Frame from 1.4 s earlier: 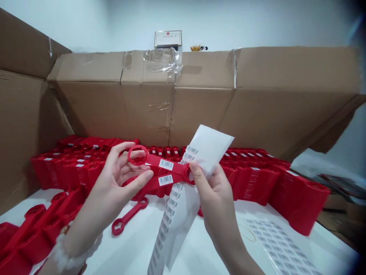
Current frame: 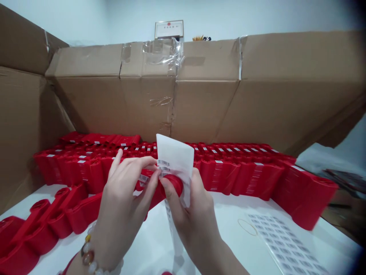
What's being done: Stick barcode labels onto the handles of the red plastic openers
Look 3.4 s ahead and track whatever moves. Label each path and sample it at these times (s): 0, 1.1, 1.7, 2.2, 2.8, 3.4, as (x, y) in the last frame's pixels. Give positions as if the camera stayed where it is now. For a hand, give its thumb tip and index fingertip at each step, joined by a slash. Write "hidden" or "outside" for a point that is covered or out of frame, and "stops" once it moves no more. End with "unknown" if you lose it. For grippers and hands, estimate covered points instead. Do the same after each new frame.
bunch of red plastic openers: (153, 183) (178, 162) (179, 166) (178, 166) (178, 167) (181, 158)
white barcode label strip: (176, 195) (214, 167) (225, 168) (225, 168) (226, 168) (206, 171)
small barcode label: hidden (179, 186) (178, 182) (177, 181) (177, 182) (181, 169)
small barcode label: hidden (167, 260) (175, 256) (176, 250) (175, 243) (147, 152)
left hand: (156, 173)/(159, 167) (177, 180)/(168, 197) (175, 181)/(166, 199) (174, 182)/(166, 201) (175, 180)/(165, 199) (170, 180)/(133, 164)
right hand: (164, 181)/(168, 174) (213, 154)/(216, 158) (219, 163)/(216, 164) (217, 163)/(215, 166) (218, 164)/(217, 167) (215, 157)/(215, 160)

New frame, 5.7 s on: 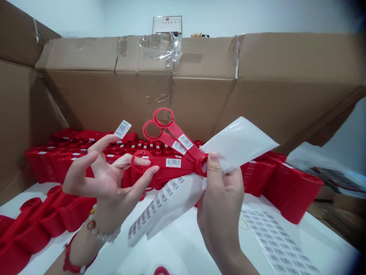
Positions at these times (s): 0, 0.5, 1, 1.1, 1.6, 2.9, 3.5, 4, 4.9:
bunch of red plastic openers: (173, 154) (168, 160) (166, 163) (165, 163) (162, 163) (175, 157) (174, 156) (172, 159) (155, 174)
white barcode label strip: (197, 174) (194, 180) (179, 195) (179, 195) (175, 193) (202, 170) (198, 170) (211, 168) (173, 204)
small barcode label: (173, 163) (166, 162) (169, 160) (168, 160) (164, 158) (173, 154) (173, 154) (172, 156) hidden
small barcode label: hidden hidden (123, 122) (122, 124) (122, 126) (174, 176) (172, 172) (170, 176) (154, 165)
right hand: (212, 155)/(210, 154) (204, 156)/(202, 158) (196, 153)/(194, 159) (193, 154)/(192, 159) (190, 153)/(189, 154) (205, 153)/(205, 155) (201, 153)/(202, 157) (206, 159)/(210, 160) (177, 153)/(169, 154)

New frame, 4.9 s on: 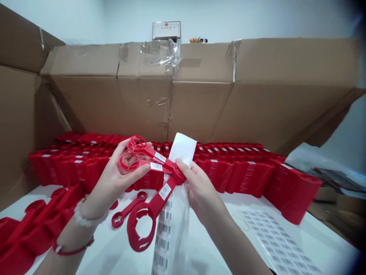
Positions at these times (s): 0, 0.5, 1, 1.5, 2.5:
bunch of red plastic openers: (157, 176) (155, 178) (175, 163) (175, 162) (164, 167)
white barcode label strip: (174, 205) (173, 206) (186, 185) (187, 189) (182, 194)
left hand: (152, 161)/(142, 140) (143, 160)/(137, 146) (156, 178)/(155, 161) (157, 178)/(159, 160) (136, 160)/(144, 137)
right hand: (178, 155)/(170, 156) (172, 158)/(165, 159) (203, 147)/(201, 146) (203, 147)/(201, 146) (190, 150)/(186, 148)

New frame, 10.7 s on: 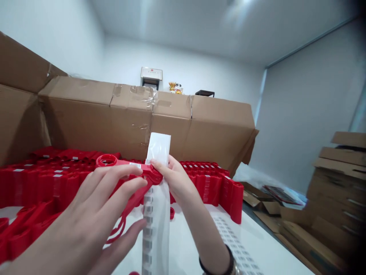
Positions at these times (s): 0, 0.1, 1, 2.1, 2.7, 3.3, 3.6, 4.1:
bunch of red plastic openers: (133, 176) (137, 173) (140, 172) (147, 165) (143, 175) (135, 178) (139, 178) (138, 180)
white barcode label strip: (157, 200) (157, 205) hidden (153, 188) (150, 204) (149, 209) (149, 209) (149, 215)

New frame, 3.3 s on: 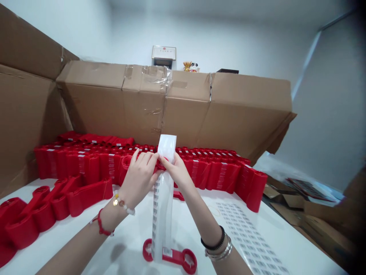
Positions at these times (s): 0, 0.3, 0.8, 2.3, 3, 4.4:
bunch of red plastic openers: (150, 163) (154, 163) (153, 164) (156, 163) (163, 147) (164, 146)
white barcode label strip: (164, 192) (164, 192) (164, 198) (164, 194) (172, 180) (171, 175)
left hand: (161, 168)/(160, 158) (157, 166)/(160, 159) (156, 165)/(158, 160) (154, 161)/(158, 156) (173, 170)/(161, 178) (166, 166)/(160, 172)
right hand: (159, 155)/(161, 151) (159, 154)/(159, 151) (158, 156)/(156, 155) (158, 157)/(157, 154) (177, 145)/(175, 145) (176, 145)/(178, 143)

